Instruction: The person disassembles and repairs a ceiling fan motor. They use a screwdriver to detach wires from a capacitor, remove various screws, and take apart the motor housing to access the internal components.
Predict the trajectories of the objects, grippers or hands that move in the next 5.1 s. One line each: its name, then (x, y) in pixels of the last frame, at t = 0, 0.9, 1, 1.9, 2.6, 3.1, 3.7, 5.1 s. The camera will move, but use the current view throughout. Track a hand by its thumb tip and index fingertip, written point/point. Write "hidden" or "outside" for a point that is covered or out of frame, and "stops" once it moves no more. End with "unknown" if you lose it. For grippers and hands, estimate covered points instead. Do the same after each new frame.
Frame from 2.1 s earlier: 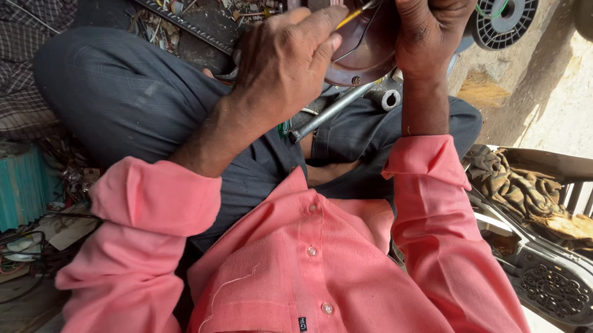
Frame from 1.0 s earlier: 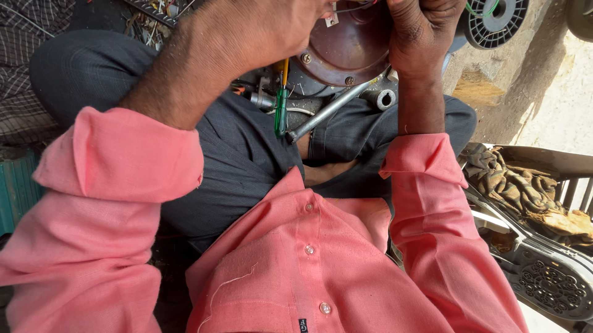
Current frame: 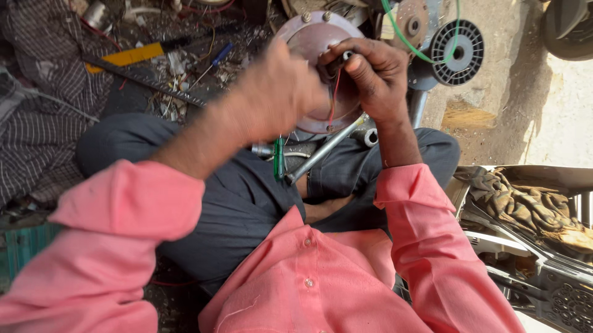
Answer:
yellow screwdriver: (285, 77) (257, 65) (257, 63) (258, 70) (259, 74) (259, 86) (259, 96) hidden
maroon ceiling fan motor: (324, 72) (351, 70) (355, 70) (342, 75) (347, 69) (334, 67) stops
left hand: (305, 97)/(306, 107) (275, 73)/(265, 54) (275, 73)/(266, 54) (279, 87)/(272, 60) (276, 81)/(274, 52) (247, 115)/(239, 81) (261, 132)/(267, 132) (345, 91)/(340, 68)
right hand: (350, 60)/(337, 49) (346, 59)/(351, 48) (354, 58)/(348, 46) (406, 99)/(413, 91) (369, 102)/(380, 80) (371, 117)/(376, 106) (351, 134)/(352, 127) (362, 62)/(358, 62)

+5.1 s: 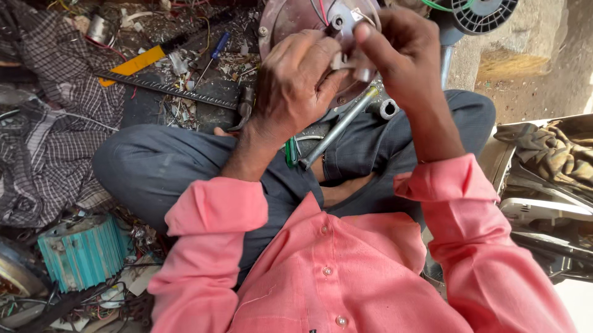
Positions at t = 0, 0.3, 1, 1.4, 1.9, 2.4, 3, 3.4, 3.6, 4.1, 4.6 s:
yellow screwdriver: hidden hidden hidden hidden hidden hidden (282, 92) (294, 116) (296, 110) (295, 103) (308, 89)
maroon ceiling fan motor: (322, 42) (322, 42) (322, 42) (322, 42) (322, 60) (316, 49) (301, 48) (297, 61) stops
silver capacitor with bracket and white wires: (358, 61) (342, 49) (340, 41) (344, 55) (341, 69) (349, 53) (336, 45) (329, 67) stops
left hand: (346, 72)/(334, 47) (335, 54)/(319, 33) (334, 47)/(317, 29) (325, 51)/(318, 24) (296, 46)/(277, 29) (278, 72)/(266, 56) (286, 100)/(277, 94) (297, 123)/(290, 112) (300, 116)/(292, 105) (299, 116)/(286, 99) (309, 93)/(308, 78)
right hand: (362, 32)/(360, 31) (346, 12)/(343, 12) (338, 4)/(343, 12) (327, 76)/(336, 21) (324, 77)/(344, 23) (331, 67)/(346, 17) (327, 44)/(323, 23) (310, 89)/(319, 35) (303, 95)/(316, 44) (303, 90)/(316, 45) (304, 88)/(314, 43)

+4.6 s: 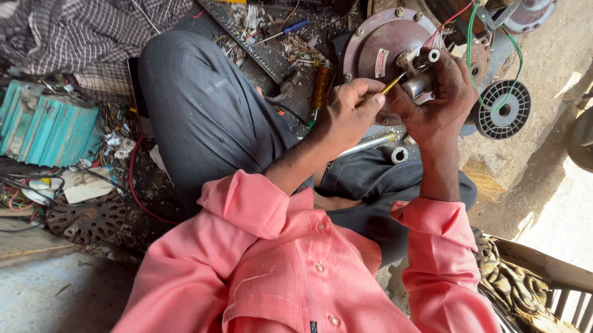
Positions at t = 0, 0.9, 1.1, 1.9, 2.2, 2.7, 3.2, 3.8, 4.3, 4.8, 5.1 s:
yellow screwdriver: (384, 91) (386, 74) (382, 83) (379, 88) (396, 74) (393, 71) (397, 68) (401, 71) (391, 74) (390, 84) (394, 80)
maroon ceiling fan motor: (395, 63) (396, 59) (401, 61) (402, 66) (403, 63) (402, 59) (401, 57) (404, 62) stops
silver capacitor with bracket and white wires: (416, 83) (418, 79) (420, 80) (422, 85) (425, 81) (425, 78) (425, 76) (426, 81) (426, 79) (430, 84) (425, 85)
left hand: (384, 94)/(388, 84) (372, 89)/(375, 76) (379, 76)/(373, 66) (381, 88)/(387, 66) (370, 93)/(386, 70) (363, 90)/(381, 55) (376, 87)/(390, 69) (386, 81)/(396, 65) (383, 79)/(379, 75) (387, 86)/(384, 91) (385, 88)/(384, 84)
right hand: (390, 85)/(421, 57) (392, 81)/(427, 55) (393, 82)/(429, 57) (398, 83)/(429, 62) (396, 81)/(431, 58) (398, 81)/(430, 60) (393, 80)/(431, 57) (396, 78)/(432, 59) (397, 75)/(430, 60) (406, 84)/(434, 64) (399, 79)/(429, 64)

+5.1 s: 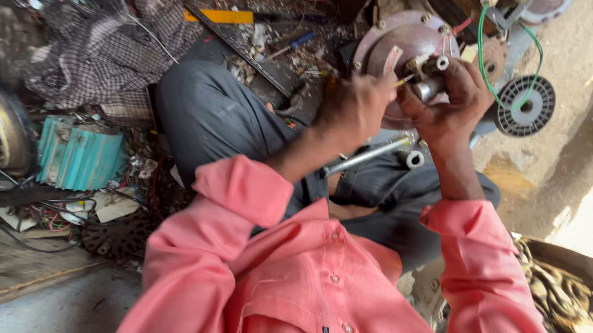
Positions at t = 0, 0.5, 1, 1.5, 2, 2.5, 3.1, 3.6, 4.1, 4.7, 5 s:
yellow screwdriver: (397, 84) (392, 87) (385, 84) (375, 97) (385, 87) (384, 86) (408, 54) (398, 59) (367, 66) (336, 131) (302, 83)
maroon ceiling fan motor: (406, 67) (405, 69) (407, 69) (405, 71) (407, 69) (407, 71) (420, 71) stops
silver capacitor with bracket and white wires: (427, 87) (426, 86) (426, 86) (424, 89) (428, 85) (432, 85) (438, 80) (436, 81) (427, 92) (347, 167) (355, 176)
left hand: (388, 92)/(387, 88) (386, 90)/(377, 84) (383, 71)/(374, 69) (387, 88)/(380, 92) (391, 95)/(381, 79) (372, 85)/(367, 88) (422, 64)/(411, 64) (414, 67)/(406, 66) (381, 80)/(371, 78) (348, 142)/(344, 138) (316, 96)/(316, 94)
right hand: (401, 83)/(430, 66) (401, 88)/(431, 68) (402, 86)/(434, 63) (403, 87)/(433, 61) (406, 85)/(451, 51) (404, 85)/(459, 52) (414, 87)/(470, 56) (417, 89)/(475, 60) (415, 104)/(468, 73) (339, 181)/(346, 166) (400, 179)/(402, 150)

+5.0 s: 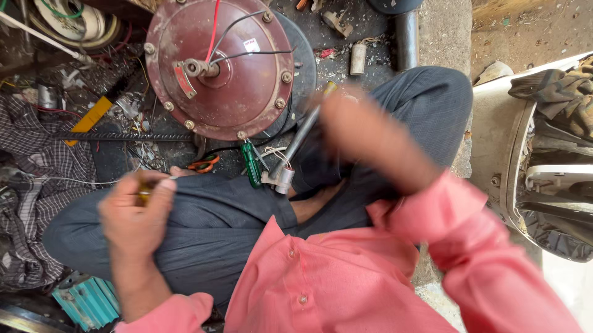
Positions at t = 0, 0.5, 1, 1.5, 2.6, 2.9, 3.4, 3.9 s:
yellow screwdriver: (143, 189) (141, 175) (144, 174) (146, 174) (158, 174) stops
small metal shackle clamp: (337, 24) (339, 27) (360, 25) (351, 33) hidden hidden hidden hidden
left hand: (168, 180)/(168, 177) (167, 175)/(165, 170) (170, 175)/(170, 170) (174, 175)/(170, 168) (181, 177)/(178, 172) stops
right hand: (337, 140)/(319, 110) (353, 41)/(353, 23) (374, 35)/(370, 32) (362, 36)/(368, 21) (353, 61)/(357, 60) (339, 62)/(343, 58) (339, 66)/(341, 62) (345, 67)/(352, 58)

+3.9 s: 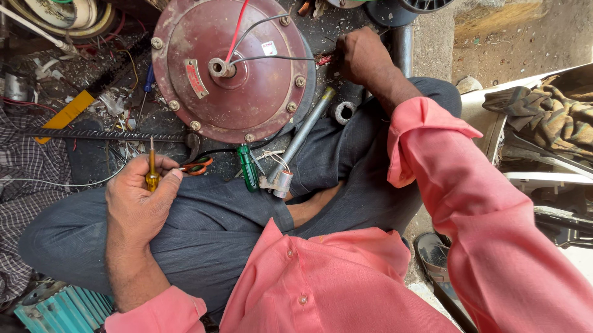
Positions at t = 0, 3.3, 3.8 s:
yellow screwdriver: (152, 168) (162, 171) (169, 167)

